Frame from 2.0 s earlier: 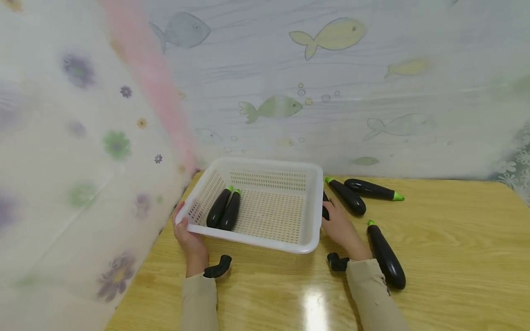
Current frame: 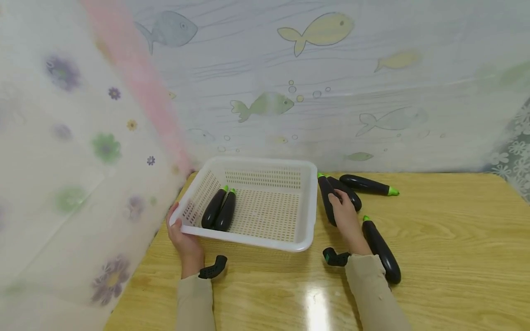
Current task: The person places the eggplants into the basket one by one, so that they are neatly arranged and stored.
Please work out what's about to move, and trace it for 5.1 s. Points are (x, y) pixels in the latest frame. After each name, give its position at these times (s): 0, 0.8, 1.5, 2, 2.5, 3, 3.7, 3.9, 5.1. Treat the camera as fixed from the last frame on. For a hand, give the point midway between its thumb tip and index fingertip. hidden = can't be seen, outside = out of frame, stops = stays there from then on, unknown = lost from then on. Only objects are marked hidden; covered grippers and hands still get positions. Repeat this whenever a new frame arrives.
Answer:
dark eggplant with green stem: (328, 200) (333, 193) (343, 180) (341, 181) (338, 184) (336, 183) (333, 183) (332, 182) (323, 184)
right hand: (331, 190) (337, 184) (343, 176) (347, 173) (336, 174) (336, 174) (332, 174) (331, 175) (327, 174)

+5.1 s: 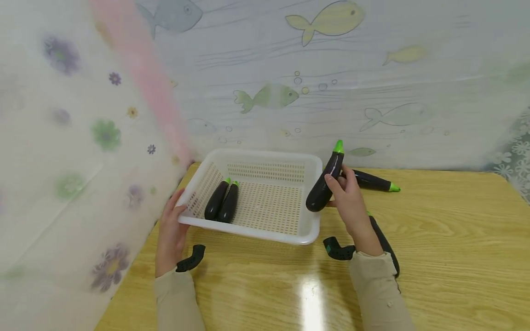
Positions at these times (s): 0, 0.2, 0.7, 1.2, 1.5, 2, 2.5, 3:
dark eggplant with green stem: (326, 179) (326, 180) (322, 181) (298, 188) (285, 190) (289, 180) (285, 170) (273, 167)
left hand: (182, 196) (184, 199) (186, 201) (190, 195) (190, 198) (190, 202) stops
right hand: (332, 169) (333, 168) (327, 168) (303, 173) (291, 175) (296, 161) (290, 152) (277, 150)

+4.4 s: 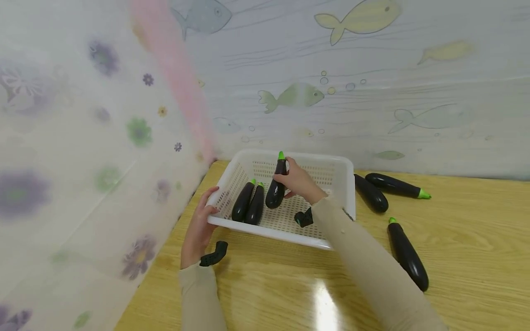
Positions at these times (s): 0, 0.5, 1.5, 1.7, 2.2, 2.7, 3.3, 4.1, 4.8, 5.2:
dark eggplant with green stem: (277, 182) (278, 188) (277, 200) (277, 202) (276, 202) stops
right hand: (278, 165) (277, 173) (274, 186) (274, 187) (273, 186) (273, 187) (272, 182) (286, 155) (311, 160) (337, 180)

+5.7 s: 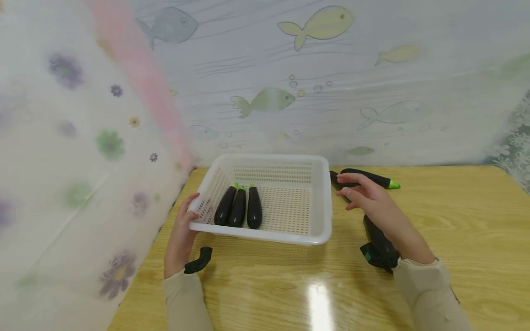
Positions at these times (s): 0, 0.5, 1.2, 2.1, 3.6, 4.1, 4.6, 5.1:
dark eggplant with green stem: (379, 240) (379, 240) (379, 240) (381, 243) (372, 229) (371, 222) (369, 212) (372, 206)
right hand: (340, 184) (353, 181) (363, 192) (363, 210) (358, 210) (358, 201) (361, 190) (365, 182)

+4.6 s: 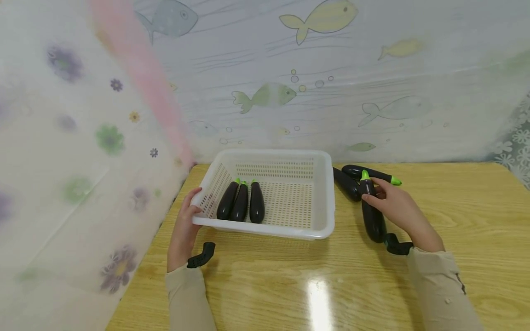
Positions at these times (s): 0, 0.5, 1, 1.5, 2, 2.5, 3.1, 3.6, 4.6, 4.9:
dark eggplant with green stem: (372, 208) (375, 202) (378, 193) (379, 192) (370, 193) (367, 190) (366, 183) (361, 181) (339, 177) (332, 176)
right hand: (364, 186) (368, 178) (374, 168) (371, 171) (363, 172) (362, 172) (357, 176) (357, 172) (336, 172) (327, 174)

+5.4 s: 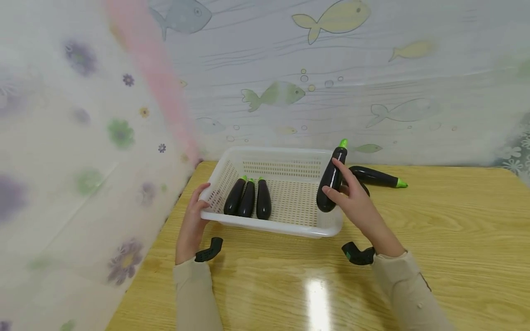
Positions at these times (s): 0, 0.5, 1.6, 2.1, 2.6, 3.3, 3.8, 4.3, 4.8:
dark eggplant with green stem: (332, 177) (324, 170) (301, 170) (290, 174) (286, 186) (283, 195) (279, 197) (276, 198) (275, 200)
right hand: (327, 174) (316, 168) (289, 167) (280, 171) (276, 185) (273, 193) stops

